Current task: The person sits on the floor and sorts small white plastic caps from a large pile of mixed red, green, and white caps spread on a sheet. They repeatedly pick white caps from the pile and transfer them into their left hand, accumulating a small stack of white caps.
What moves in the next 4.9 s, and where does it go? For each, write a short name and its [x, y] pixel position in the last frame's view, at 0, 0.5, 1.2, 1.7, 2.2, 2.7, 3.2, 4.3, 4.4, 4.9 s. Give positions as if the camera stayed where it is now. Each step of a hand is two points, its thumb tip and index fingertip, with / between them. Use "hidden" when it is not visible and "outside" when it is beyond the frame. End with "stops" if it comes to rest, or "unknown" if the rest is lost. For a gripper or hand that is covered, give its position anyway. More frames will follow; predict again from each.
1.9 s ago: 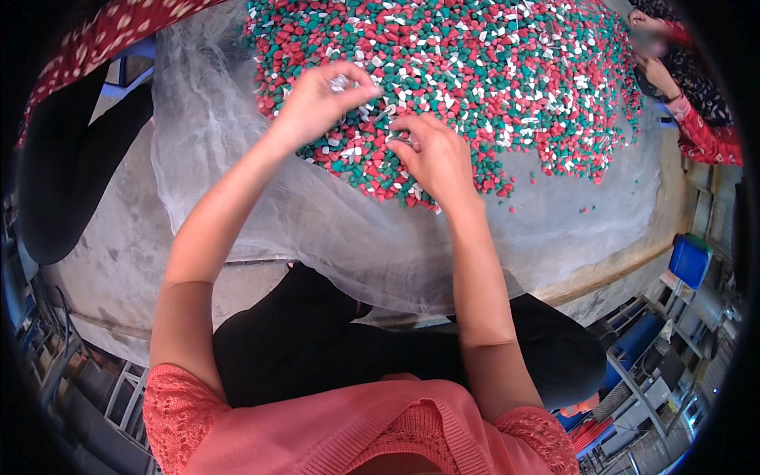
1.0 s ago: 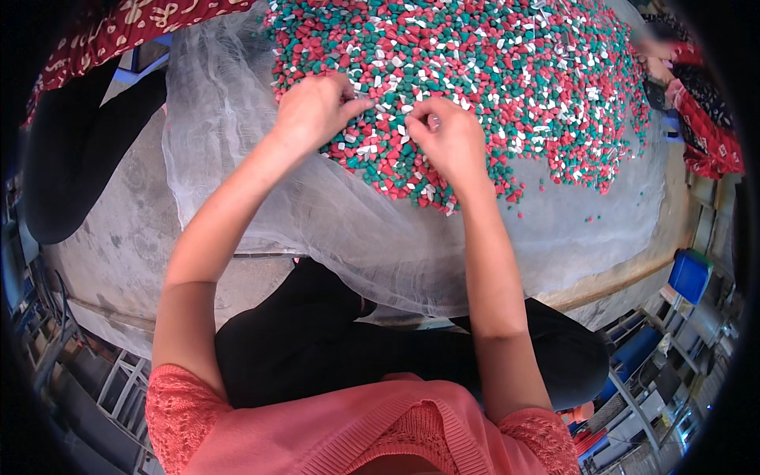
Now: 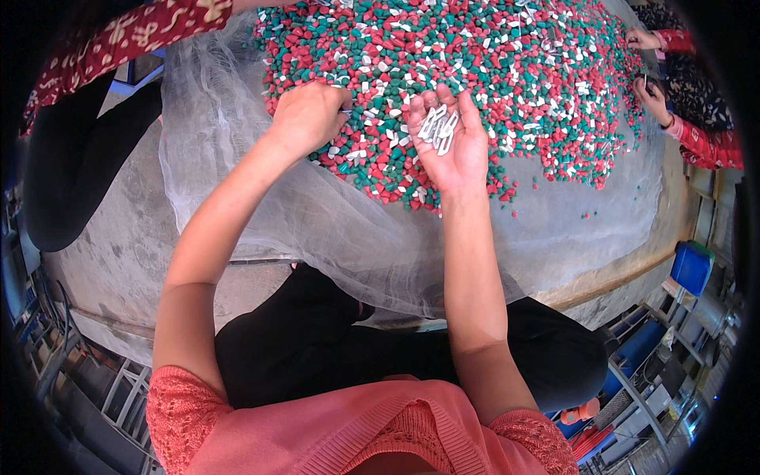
bunch of white plastic clips: [438, 128] [474, 15] outside hidden hidden hidden hidden hidden hidden hidden
bunch of white plastic clips: hidden hidden hidden hidden hidden hidden hidden [286, 151] [275, 161] [314, 140]
left hand: [345, 115]/[340, 106] [432, 143]/[419, 118] [406, 47]/[412, 20] [430, 81]/[440, 64] [457, 98]/[481, 58] [357, 85]/[403, 61] [361, 69]/[367, 58] [305, 130]/[310, 134] [293, 142]/[299, 146] [313, 89]/[341, 105]
right hand: [469, 95]/[443, 90] [423, 87]/[392, 76] unknown

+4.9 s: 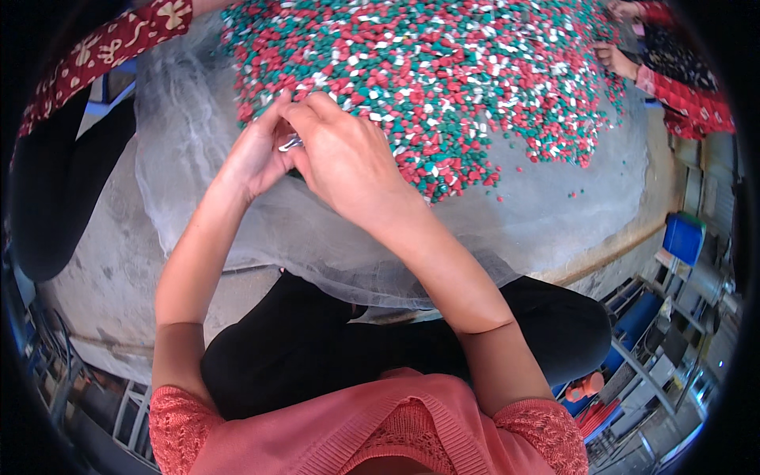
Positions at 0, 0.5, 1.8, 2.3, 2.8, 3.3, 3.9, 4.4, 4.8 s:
bunch of white plastic clips: [290, 142] [282, 105] hidden [296, 105] [223, 89] [214, 103] [238, 114] [249, 113] [258, 113]
left hand: [284, 91]/[314, 104] [274, 70]/[300, 79] [295, 78]/[287, 69] [285, 75]/[304, 70] [201, 59]/[221, 65] [210, 64]/[232, 54] [252, 65]/[268, 82] [296, 138]/[290, 126] [263, 83]/[265, 95]
right hand: [301, 139]/[293, 114] [455, 51]/[492, 58] [358, 59]/[346, 54] [314, 72]/[322, 57] [277, 127]/[289, 95] [454, 91]/[469, 88] [420, 99]/[419, 91] [435, 119]/[439, 111] [421, 88]/[419, 78]

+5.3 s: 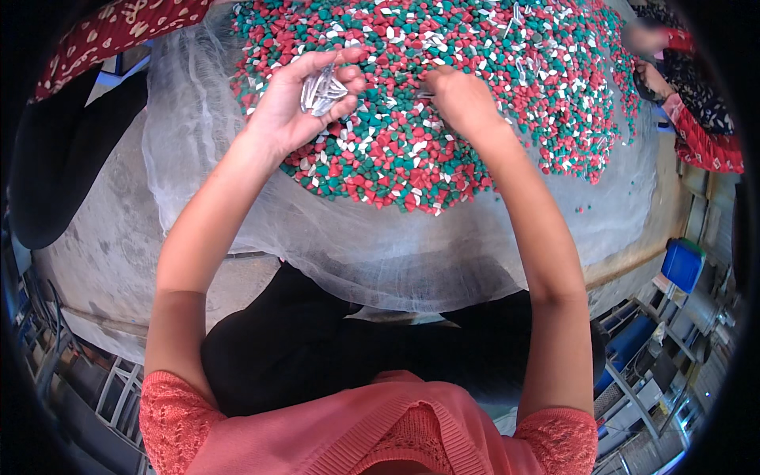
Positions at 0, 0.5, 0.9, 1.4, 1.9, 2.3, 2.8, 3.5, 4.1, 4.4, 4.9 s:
bunch of white plastic clips: [321, 91] [316, 96] [320, 93] [273, 63] [247, 68] [238, 75] [242, 77] [261, 71] [329, 96] [298, 72] [263, 64]
left hand: [330, 53]/[355, 52] [311, 56]/[341, 60] [311, 55]/[343, 58] [260, 29]/[286, 24] [237, 37]/[250, 39] [229, 44]/[244, 44] [231, 45]/[245, 47] [254, 39]/[267, 43] [318, 57]/[346, 64] [291, 35]/[316, 38] [247, 33]/[272, 31]
right hand: [440, 93]/[436, 87] [397, 100]/[406, 92] [386, 89]/[397, 83] [330, 80]/[350, 60] [409, 51]/[407, 45] [406, 50]/[399, 42] [477, 47]/[480, 38] [449, 50]/[454, 42] [414, 63]/[420, 37] [408, 62]/[430, 55] [439, 77]/[434, 67]

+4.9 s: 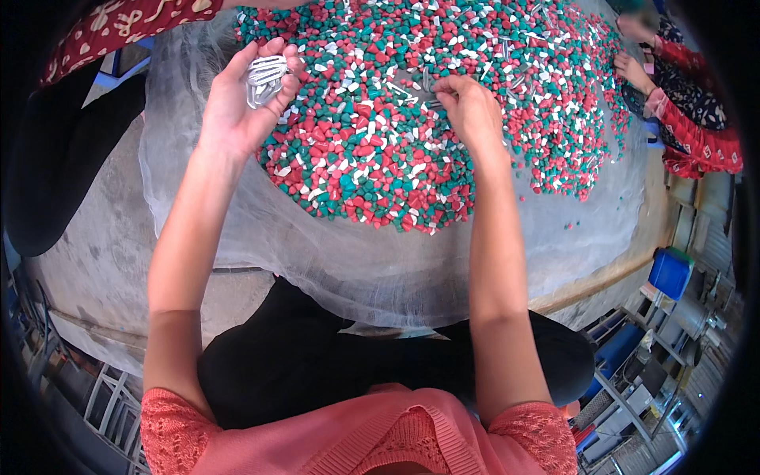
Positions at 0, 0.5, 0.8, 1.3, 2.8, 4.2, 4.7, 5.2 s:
bunch of white plastic clips: [266, 80] [266, 84] [264, 83] [261, 85] [268, 85] [312, 95] [321, 94] [351, 94]
left hand: [251, 46]/[277, 46] [253, 47]/[279, 47] [255, 46]/[280, 45] [249, 49]/[274, 49] [256, 50]/[282, 49] [300, 57]/[332, 60] [310, 57]/[343, 53] [340, 56]/[371, 54]
right hand: [437, 98]/[432, 88] [441, 117]/[444, 109] [458, 81]/[455, 84] [428, 71]/[427, 72] [402, 76]/[395, 71] [455, 102]/[455, 98] [432, 101]/[428, 95] [438, 97]/[435, 94]

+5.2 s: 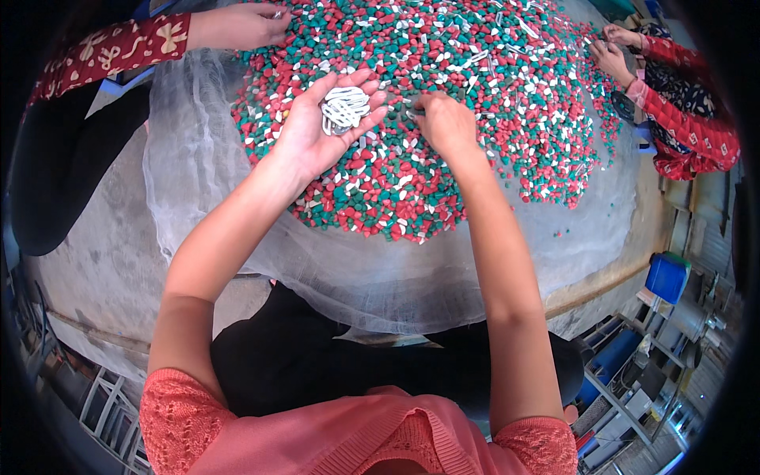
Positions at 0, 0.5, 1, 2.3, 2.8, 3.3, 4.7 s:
bunch of white plastic clips: [344, 109] [360, 114] [396, 59] hidden hidden hidden hidden
left hand: [334, 74]/[363, 72] [353, 82]/[380, 80] [378, 22]/[407, 23] [400, 120]/[430, 104] [405, 91]/[411, 87] [464, 92]/[462, 77] [406, 63]/[412, 68]
right hand: [428, 111]/[425, 108] [389, 110]/[389, 91] [479, 139]/[477, 121] [450, 166]/[444, 130] [477, 122]/[479, 111] [515, 139]/[507, 138] [418, 153]/[416, 141]

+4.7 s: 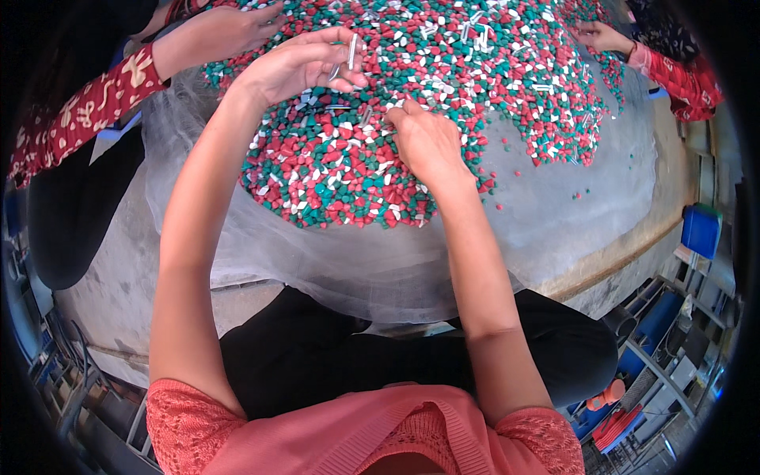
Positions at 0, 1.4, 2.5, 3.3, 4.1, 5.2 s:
bunch of white plastic clips: [344, 62] [303, 86] [275, 82] [288, 103] [316, 98] [317, 94]
left hand: [348, 47]/[361, 50] [301, 46]/[323, 58] [270, 50]/[288, 54] [309, 107]/[303, 108] [298, 68]/[327, 66] [308, 62]/[335, 61]
right hand: [401, 134]/[396, 122] [392, 111]/[395, 105] [320, 125]/[322, 96] [350, 73]/[357, 71] [341, 96]/[344, 83] [386, 167]/[392, 158]

